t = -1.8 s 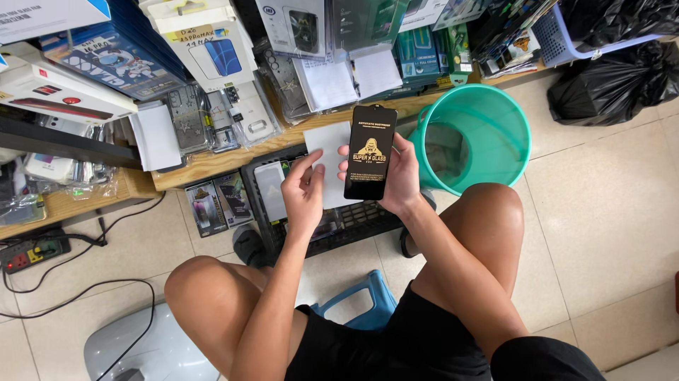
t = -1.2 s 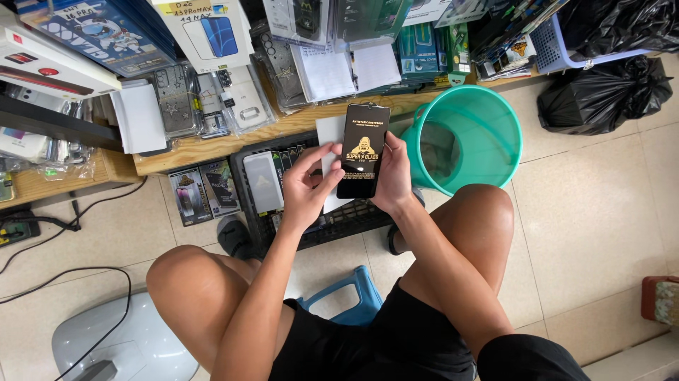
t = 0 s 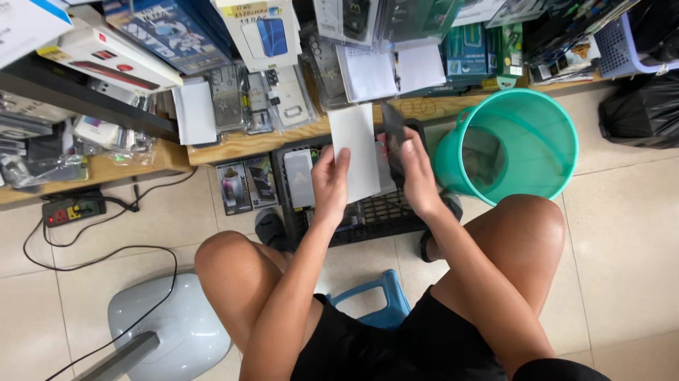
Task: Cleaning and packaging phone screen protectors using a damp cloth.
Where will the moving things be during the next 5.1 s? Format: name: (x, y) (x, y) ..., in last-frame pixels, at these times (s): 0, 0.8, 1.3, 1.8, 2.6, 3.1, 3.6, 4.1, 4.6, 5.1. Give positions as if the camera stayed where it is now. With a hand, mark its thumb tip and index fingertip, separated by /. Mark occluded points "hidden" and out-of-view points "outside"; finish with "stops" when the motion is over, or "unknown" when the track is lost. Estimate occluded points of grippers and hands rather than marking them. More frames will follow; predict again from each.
black glass screen protector: (394, 138) (373, 151) (380, 145) (444, 121) (433, 125) (419, 130) (417, 131) (411, 136) (403, 158) (388, 165)
white paper sleeve: (355, 151) (344, 140) (354, 162) (374, 180) (382, 193) (389, 199) (392, 207) (381, 203) (384, 209) (379, 204)
left hand: (345, 154)/(350, 144) (361, 152)/(358, 160) (366, 158)/(362, 159) (379, 167)/(372, 187) (387, 185)/(379, 200) (398, 189)/(384, 203) (404, 196)/(385, 209) (394, 184)/(383, 204) (396, 189)/(381, 207) (387, 182)/(381, 198)
right hand: (409, 145)/(390, 133) (384, 162)/(394, 135) (368, 173)/(393, 132) (473, 126)/(437, 105) (471, 120)/(421, 111) (457, 128)/(412, 115) (449, 131)/(412, 114) (442, 143)/(414, 116) (461, 139)/(411, 133) (414, 159)/(388, 155)

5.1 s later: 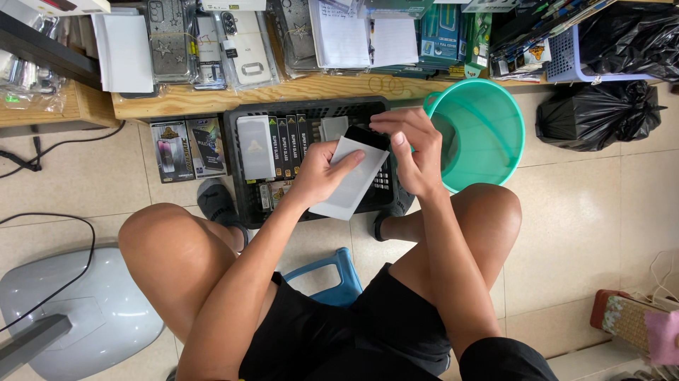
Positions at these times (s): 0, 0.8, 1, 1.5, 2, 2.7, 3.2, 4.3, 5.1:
white paper sleeve: (348, 180) (327, 137) (327, 135) (342, 162) (335, 140) (333, 140) (333, 139) (328, 134) (332, 138)
left hand: (362, 156)/(354, 173) (310, 130)/(316, 115) (315, 130)/(312, 113) (363, 190)/(365, 178) (368, 205)/(372, 193) (369, 200)/(372, 189) (373, 202)/(377, 192) (369, 202)/(368, 193) (373, 207)/(373, 215)
right hand: (401, 133)/(371, 127) (316, 170)/(350, 119) (312, 168)/(340, 124) (336, 184)/(349, 166) (322, 157)/(350, 145) (321, 150)/(349, 141) (337, 149)/(335, 169) (313, 142)/(349, 128) (259, 157)/(270, 159)

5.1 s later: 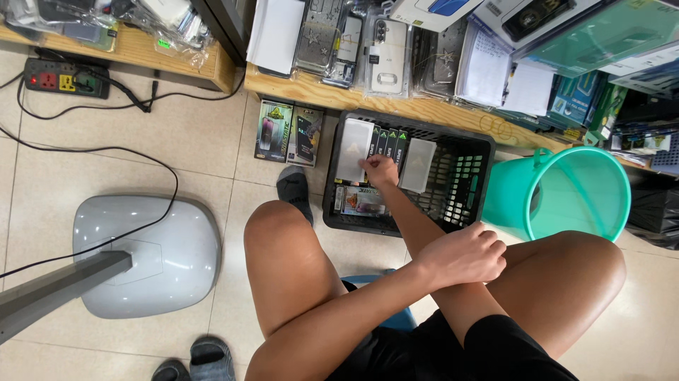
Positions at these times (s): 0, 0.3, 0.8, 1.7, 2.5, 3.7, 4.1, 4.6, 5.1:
black glass screen protector: hidden hidden hidden hidden (518, 168) (512, 182) (498, 174) (499, 164) (495, 140)
white paper sleeve: (354, 149) (366, 148) (474, 161) (452, 179) (473, 181) (499, 120) (491, 116) (486, 105) (454, 160)
left hand: (494, 248)/(491, 256) (442, 213)/(446, 210) (485, 178)/(478, 179) (488, 152)/(457, 131) (495, 206)/(494, 148) (511, 157)/(533, 145) (470, 142)/(486, 128) (490, 139)/(509, 119) (456, 142)/(468, 127)
right hand: (355, 160)/(363, 164) (368, 154)/(372, 158) (489, 172)/(492, 179) (470, 222)/(479, 213) (550, 164)/(540, 167) (555, 166)/(496, 157) (542, 167)/(475, 176) (521, 166)/(465, 184) (509, 169)/(520, 151)

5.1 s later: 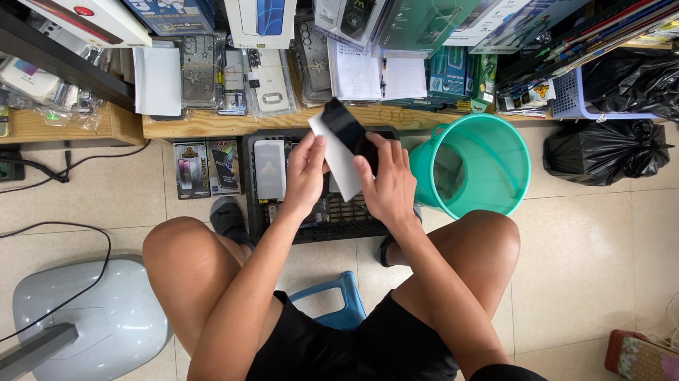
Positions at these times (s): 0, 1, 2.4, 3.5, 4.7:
black glass screen protector: (350, 133) (345, 146) (361, 151) (427, 137) (405, 141)
white paper sleeve: (336, 159) (328, 166) (334, 159) (363, 190) (364, 208)
left hand: (322, 143)/(332, 127) (325, 143)/(327, 124) (354, 155)/(348, 141) (365, 185)/(361, 190) (374, 195)/(360, 210)
right hand: (360, 157)/(371, 138) (358, 175)/(375, 146) (341, 179)/(383, 134) (468, 135)/(402, 130) (440, 140)/(380, 131)

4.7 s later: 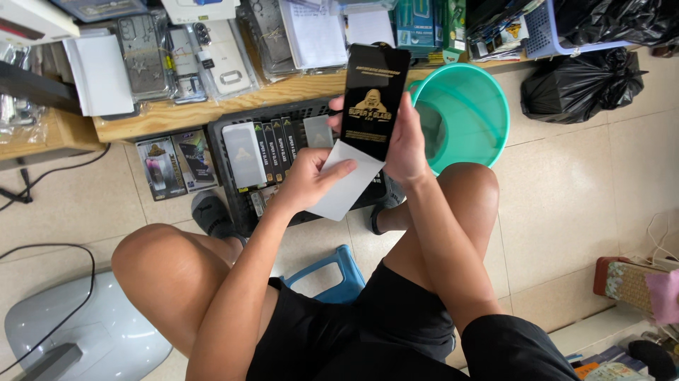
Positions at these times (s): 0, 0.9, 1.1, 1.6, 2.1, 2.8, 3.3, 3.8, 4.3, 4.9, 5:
white paper sleeve: (344, 181) (331, 167) (311, 143) (311, 122) (329, 159) (317, 134) (316, 135) hidden hidden hidden hidden
stack of sleeved screen protectors: hidden hidden hidden hidden hidden (317, 138) (317, 140) (318, 128) (316, 135) (302, 143) (295, 138)
left hand: (351, 166)/(340, 183) (335, 146)/(333, 164) (301, 129)/(305, 122) (296, 128)/(278, 102) (367, 209)/(367, 195) (366, 197)/(368, 184) (366, 194)/(368, 182) (368, 194)/(370, 181) (339, 164)/(331, 142) (306, 130)/(267, 105) (290, 120)/(247, 101)
right hand: (410, 96)/(345, 96) (359, 125)/(331, 130) (338, 134)/(335, 113) (310, 162)/(321, 121) (327, 184)/(340, 168) (304, 151)/(332, 128) (302, 146)/(334, 131) (313, 138)/(325, 128) (321, 155)/(332, 143) (302, 169)/(313, 146) (336, 139)/(323, 131)

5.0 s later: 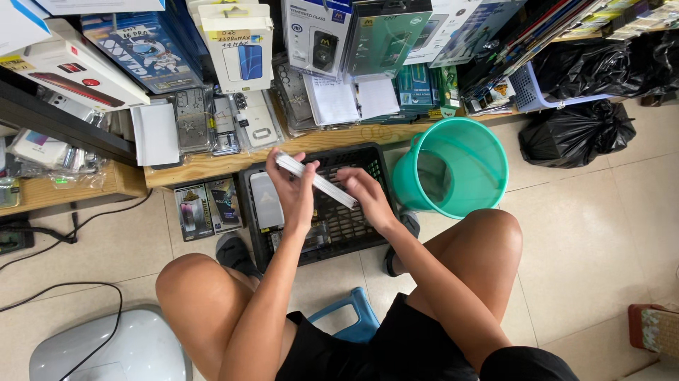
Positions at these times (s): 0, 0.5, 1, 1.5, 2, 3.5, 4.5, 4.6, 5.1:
stack of sleeved screen protectors: (316, 180) (334, 186) (317, 184) (302, 183) (347, 185) (316, 186) hidden hidden hidden
screen protector in white sleeve: (265, 200) (265, 200) (265, 200) (265, 200) (265, 200) (262, 196) (308, 162) (326, 164) (329, 186)
left hand: (312, 165)/(277, 151) (353, 188)/(311, 151) (333, 183)/(284, 158) (317, 176)/(267, 156) (349, 203)/(344, 191) (365, 216)/(365, 204) (318, 168)/(285, 152) (323, 168)/(285, 158) (323, 158)/(305, 146)
right hand: (351, 179)/(339, 174) (365, 162)/(339, 166) (365, 156)/(333, 161) (314, 202)/(315, 191) (349, 200)/(352, 201) (267, 202)/(279, 197) (332, 159)/(334, 160) (349, 163)/(352, 164) (349, 224)/(345, 204)

